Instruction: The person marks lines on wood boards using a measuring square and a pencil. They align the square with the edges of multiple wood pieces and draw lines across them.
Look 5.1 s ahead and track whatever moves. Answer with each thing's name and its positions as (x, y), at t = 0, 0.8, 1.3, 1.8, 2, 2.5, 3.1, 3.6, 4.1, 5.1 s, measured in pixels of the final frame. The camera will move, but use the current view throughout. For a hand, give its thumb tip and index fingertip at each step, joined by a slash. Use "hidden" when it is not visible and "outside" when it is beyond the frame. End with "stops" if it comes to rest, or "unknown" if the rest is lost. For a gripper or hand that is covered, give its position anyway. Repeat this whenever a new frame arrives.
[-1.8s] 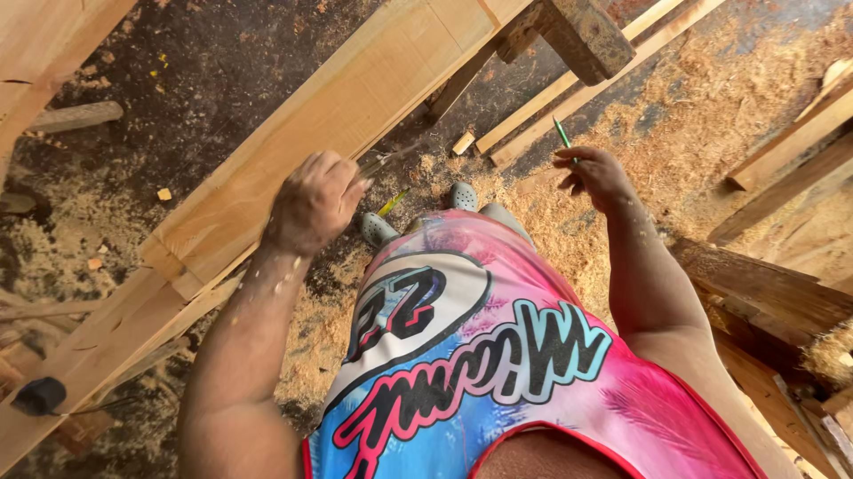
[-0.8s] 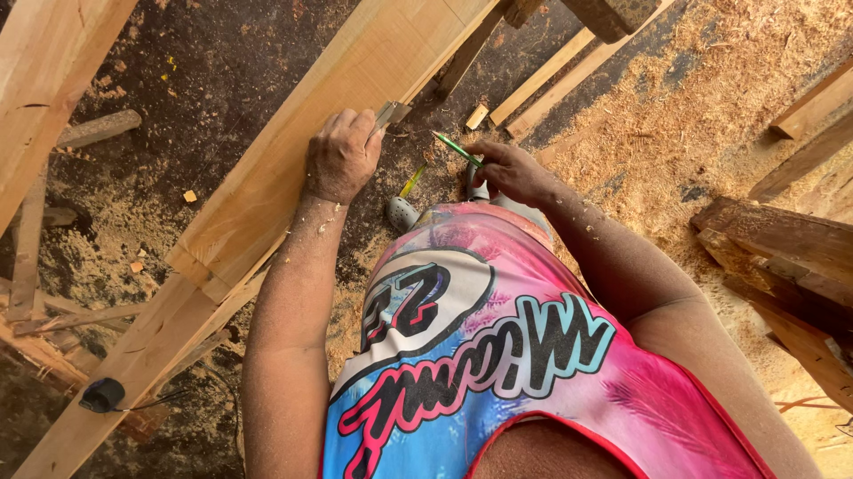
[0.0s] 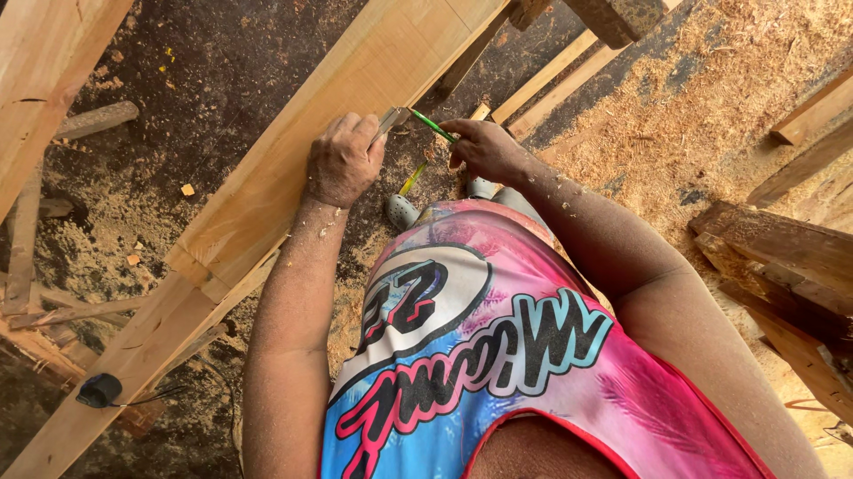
green pencil: (432, 125) (450, 114) (444, 138) (425, 138) (420, 137) (421, 140) (473, 128) (443, 154) (412, 169) (395, 165)
metal try square: (389, 120) (383, 120) (373, 129) (377, 131) (376, 131) (377, 134) (330, 138) (354, 155) stops
left hand: (382, 137)/(375, 125) (375, 138)/(366, 132) (365, 146)/(355, 142) (368, 148)/(358, 143) (368, 148)/(360, 143) (367, 150)/(360, 143) (313, 157)/(303, 163) (347, 170)/(336, 165) (350, 172)/(338, 169) (349, 177)/(338, 175)
right hand: (459, 146)/(439, 126) (477, 137)/(458, 120) (468, 155)/(449, 141) (450, 155)/(433, 138) (446, 154)/(429, 137) (448, 153)/(429, 138) (491, 148)/(474, 138) (462, 175)/(446, 156) (434, 186)/(417, 170) (419, 179)/(400, 164)

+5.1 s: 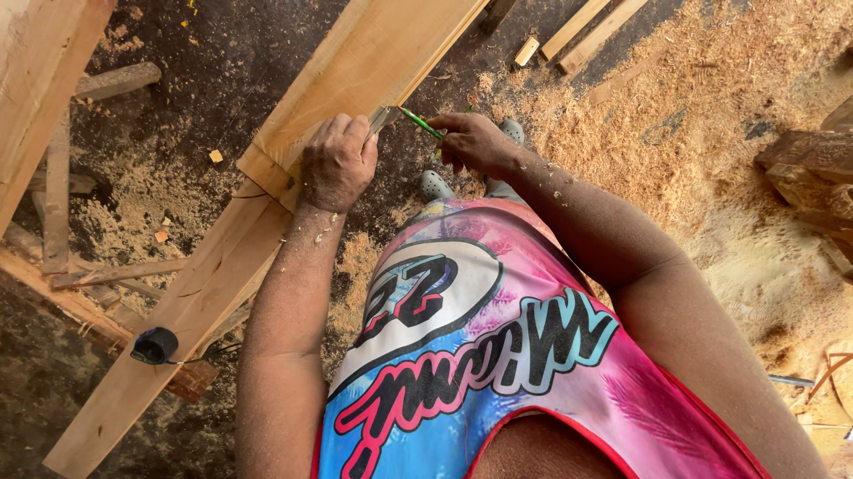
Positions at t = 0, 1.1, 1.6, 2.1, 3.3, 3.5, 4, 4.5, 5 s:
green pencil: (422, 124) (442, 130) (439, 140) (431, 140) (444, 112) (456, 116) (435, 126) (418, 116) (428, 106)
metal try square: (381, 118) (361, 141) (368, 135) (367, 135) (370, 135) (376, 124) (379, 113) stops
left hand: (374, 136)/(363, 133) (353, 156)/(345, 154) (361, 154)/(352, 144) (362, 154)/(352, 145) (364, 153)/(354, 146) (369, 143)/(358, 139) (368, 134)/(357, 130) stops
right hand: (447, 140)/(427, 124) (468, 148)/(447, 135) (461, 153)/(442, 142) (453, 154)/(436, 143) (468, 131)/(446, 117) (477, 136)/(459, 122) (454, 143)/(438, 129) (439, 128)/(424, 119) (455, 129)/(433, 113)

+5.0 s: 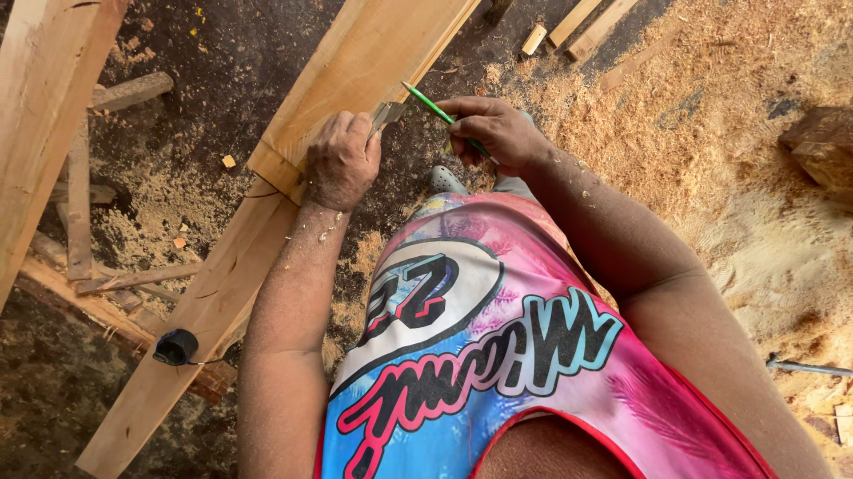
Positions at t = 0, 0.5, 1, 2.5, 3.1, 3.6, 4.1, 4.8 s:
green pencil: (431, 105) (445, 140) (443, 141) (421, 126) (504, 124) (497, 119) (480, 114) (455, 83)
metal try square: (384, 114) (374, 124) (398, 94) (414, 81) (409, 75) (410, 67) (417, 72) (417, 75)
left hand: (377, 134)/(366, 130) (364, 145)/(355, 139) (385, 117)/(376, 101) (403, 100)/(392, 90) (395, 95)/(387, 82) (398, 87)/(387, 74) (401, 90)/(392, 79) (403, 96)/(392, 85)
right hand: (458, 126)/(437, 112) (465, 154)/(449, 145) (465, 154)/(448, 146) (436, 147)/(419, 124) (515, 145)/(503, 133) (512, 141)/(498, 126) (498, 133)/(484, 119) (475, 96)/(461, 88)

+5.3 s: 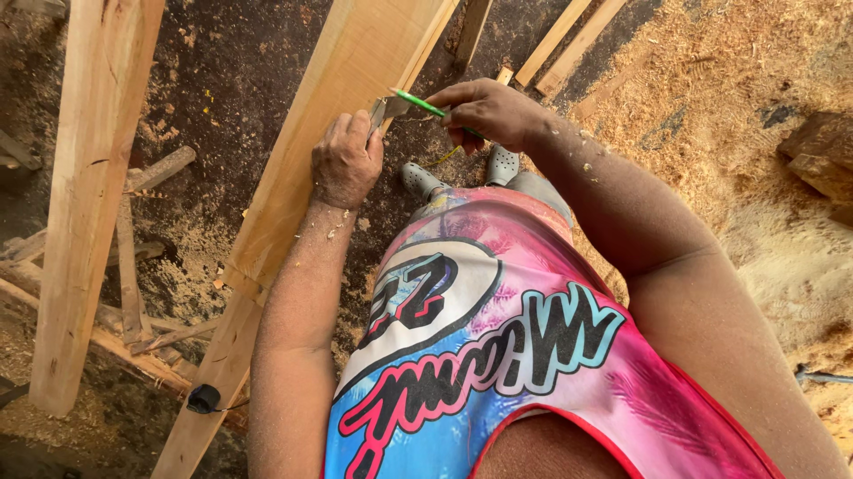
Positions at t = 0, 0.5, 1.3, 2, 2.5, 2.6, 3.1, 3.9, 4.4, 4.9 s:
green pencil: (420, 104) (448, 142) (419, 126) (404, 133) (577, 170) (590, 172) (549, 127) (548, 111) (638, 42) outside
metal try square: (385, 109) (407, 98) (421, 94) (410, 95) (209, 138) (154, 175) (76, 376) (174, 329) (175, 333) (110, 375)
short wooden board: (337, 90) (337, 90) (337, 90) (337, 90) (337, 90) (337, 90) (337, 90) (337, 90) (337, 90) (373, 111)
left hand: (378, 132)/(366, 119) (384, 119)/(372, 101) (386, 116)/(377, 101) (382, 115)/(368, 98) (238, 156)/(234, 152) (200, 199)/(198, 194) (162, 341)/(152, 339) (266, 296)/(240, 296) (257, 297)/(228, 301) (298, 268)/(276, 273)
right hand: (447, 114)/(428, 106) (471, 151)/(453, 145) (436, 145)/(421, 136) (423, 154)/(406, 133) (581, 159)/(574, 170) (592, 171)/(587, 177) (540, 147)/(551, 143) (552, 128)/(555, 127) (606, 61)/(606, 51) outside

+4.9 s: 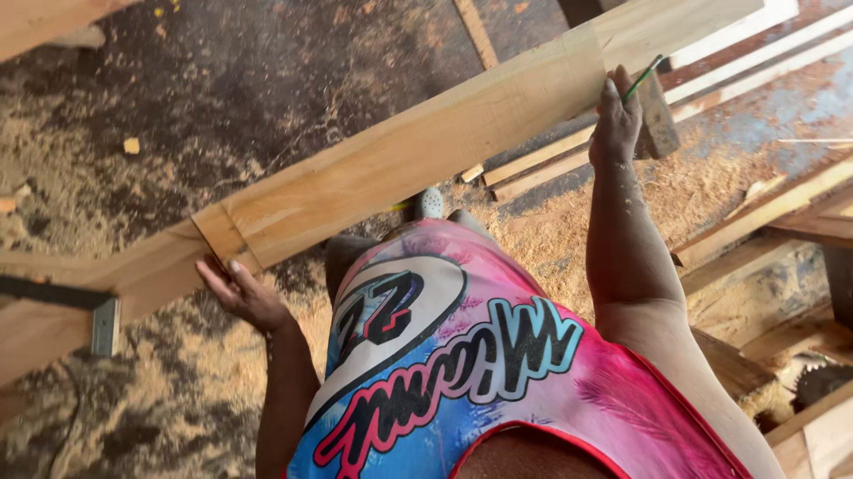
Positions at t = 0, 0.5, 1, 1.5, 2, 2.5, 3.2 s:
green pencil: (640, 80) (631, 60) (568, 3) outside (600, 28) (584, 53) (570, 70)
short wooden board: (407, 149) (359, 157) (351, 134) (346, 128) (348, 149) (380, 170) (356, 177)
short wooden board: hidden (370, 109) (378, 155) (377, 147) (371, 177) (289, 270) (427, 77)
left hand: (236, 267)/(200, 265) (190, 282)/(159, 283) (162, 220)/(145, 215) (140, 216)/(134, 198) (146, 271)/(137, 263) (175, 301)/(149, 293) (185, 277)/(140, 279)
right hand: (608, 87)/(618, 71) (597, 70)/(603, 50) (552, 0)/outside outside (582, 37)/(575, 44) (568, 59)/(568, 88) (555, 75)/(557, 84)

